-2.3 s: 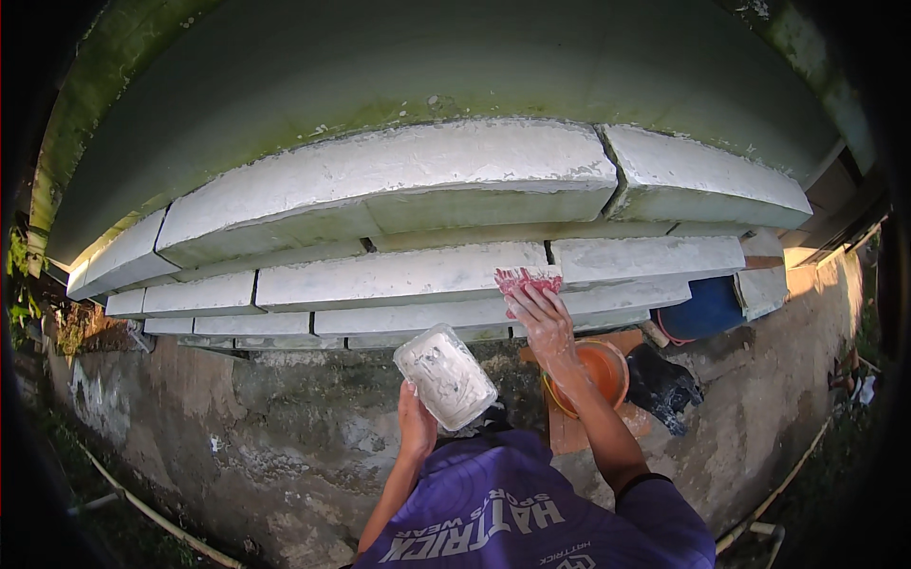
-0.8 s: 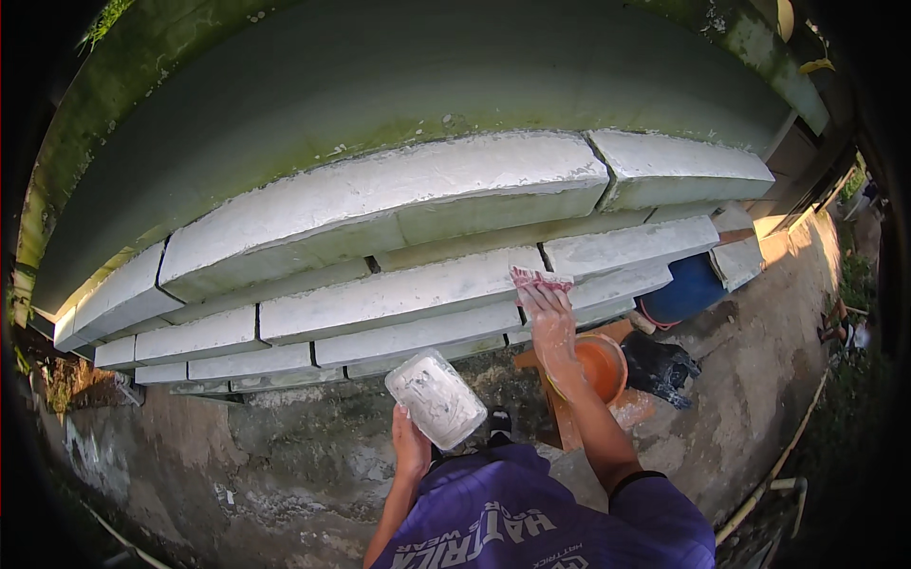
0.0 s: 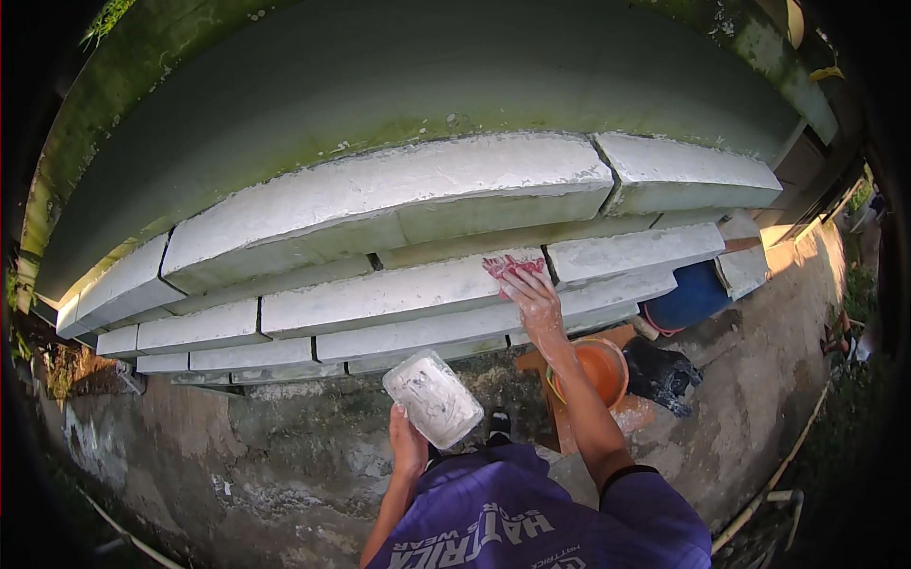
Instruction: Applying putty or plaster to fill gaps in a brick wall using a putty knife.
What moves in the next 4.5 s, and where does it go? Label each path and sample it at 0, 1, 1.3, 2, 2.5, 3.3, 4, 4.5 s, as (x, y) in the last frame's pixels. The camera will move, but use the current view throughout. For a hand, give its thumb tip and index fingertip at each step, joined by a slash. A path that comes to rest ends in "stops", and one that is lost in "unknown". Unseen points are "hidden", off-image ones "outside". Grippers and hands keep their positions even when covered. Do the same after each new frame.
red putty knife: (514, 269) (523, 279) (517, 307) (558, 293) (564, 303) (525, 283) (524, 356) (537, 313)
right hand: (524, 306)/(503, 283) (530, 320)/(513, 298) (530, 342)/(511, 323) (565, 314)/(567, 303) (572, 313)/(575, 315) (523, 318)/(515, 287) (521, 376)/(516, 349) (535, 352)/(532, 322)

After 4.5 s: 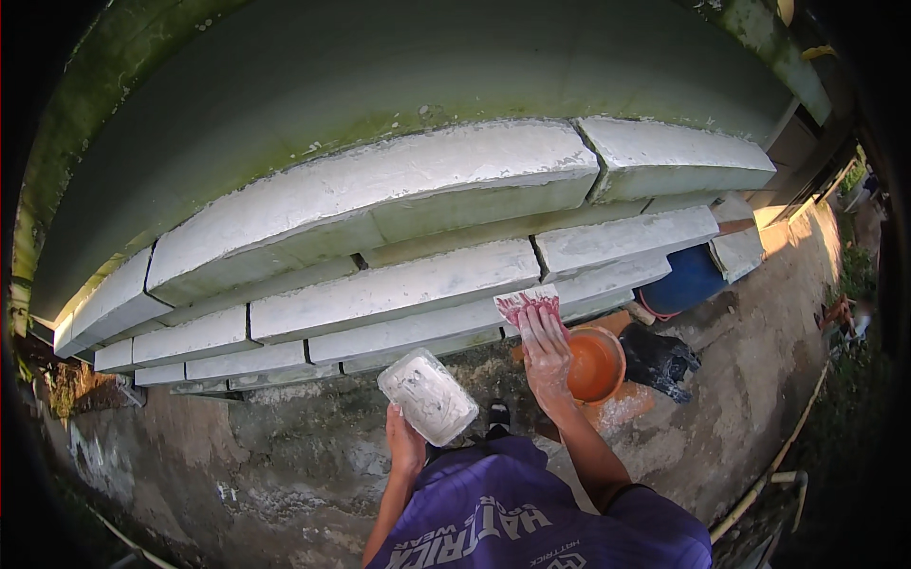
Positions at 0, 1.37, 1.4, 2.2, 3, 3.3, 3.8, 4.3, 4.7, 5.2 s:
red putty knife: (528, 304) (516, 287) (515, 287) (514, 263) (520, 251) (510, 265) (511, 262) (488, 269) (510, 264) (509, 263)
right hand: (527, 344)/(523, 314) (524, 312)/(505, 288) (526, 309)/(506, 285) (520, 298)/(503, 274) (538, 266)/(534, 255) (515, 295)/(496, 274) (514, 291)/(497, 272) (496, 299)/(476, 283) (518, 298)/(496, 275) (522, 302)/(502, 276)

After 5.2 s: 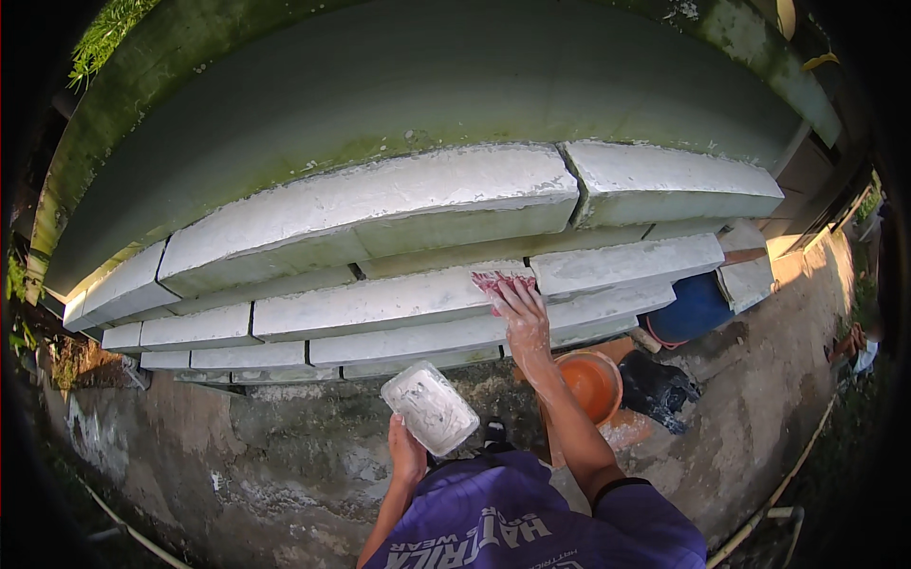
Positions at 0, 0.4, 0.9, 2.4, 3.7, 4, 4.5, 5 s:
red putty knife: (503, 283) (485, 295) (556, 270) (567, 273) (569, 272) (555, 272) (542, 273) (474, 320)
left hand: (397, 416)/(409, 403) (399, 423)/(413, 405) (394, 427)/(406, 409) (390, 426)/(403, 410) (393, 425)/(406, 409) (392, 425)/(404, 408) (390, 425)/(402, 409) (384, 429)/(397, 413)
right hand: (513, 322)/(493, 296) (496, 334)/(473, 308) (563, 300)/(564, 281) (570, 287)/(579, 277) (575, 283)/(583, 277) (558, 286)/(565, 280) (546, 294)/(546, 279) (495, 343)/(471, 322)

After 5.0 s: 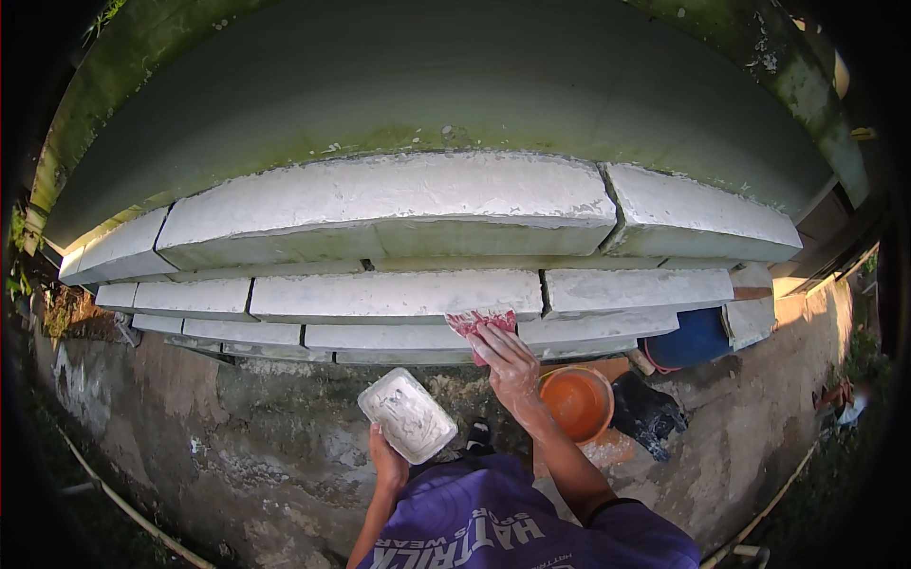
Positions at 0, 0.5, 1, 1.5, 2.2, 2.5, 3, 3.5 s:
red putty knife: (481, 326) (514, 287) (528, 286) (510, 284) (487, 307) (475, 286) (438, 298) (499, 322)
plastic tub of white putty: (407, 415) (398, 416) (397, 413) (396, 413) (398, 409) (390, 407) (385, 409) (380, 410)
left hand: (373, 423)/(388, 407) (362, 423)/(379, 407) (362, 417)/(379, 401) (361, 419)/(378, 403) (363, 412)/(382, 398) (353, 414)/(371, 399) unknown
right hand: (500, 352)/(478, 327) (524, 327)/(511, 299) (536, 317)/(532, 291) (516, 323)/(503, 298) (483, 336)/(472, 311) (474, 324)/(457, 295) (442, 329)/(425, 308) (510, 355)/(490, 329)

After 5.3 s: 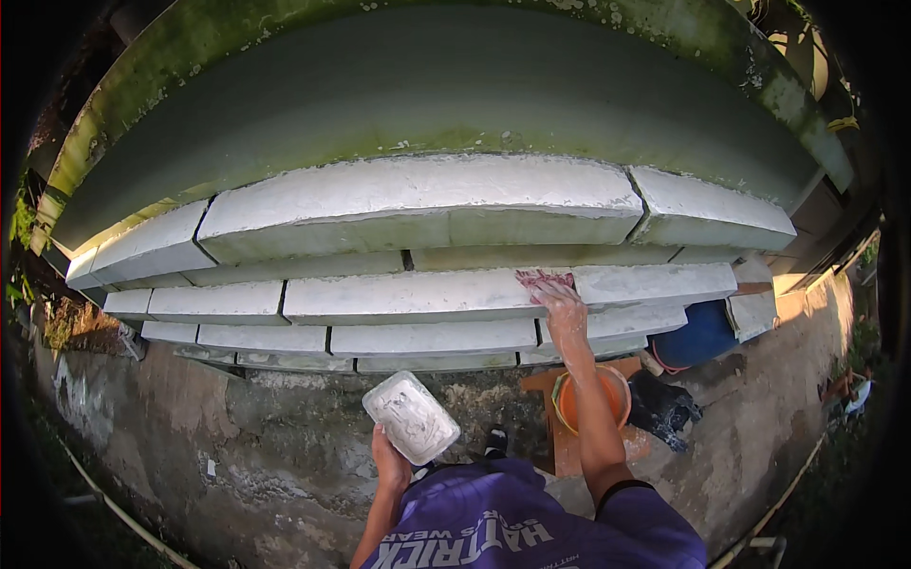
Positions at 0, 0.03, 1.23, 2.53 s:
red putty knife: (545, 282) (545, 283) (547, 309) (527, 321)
right hand: (555, 307)/(533, 286) (555, 312)/(533, 292) (561, 339)/(540, 314) (546, 346)/(521, 328)

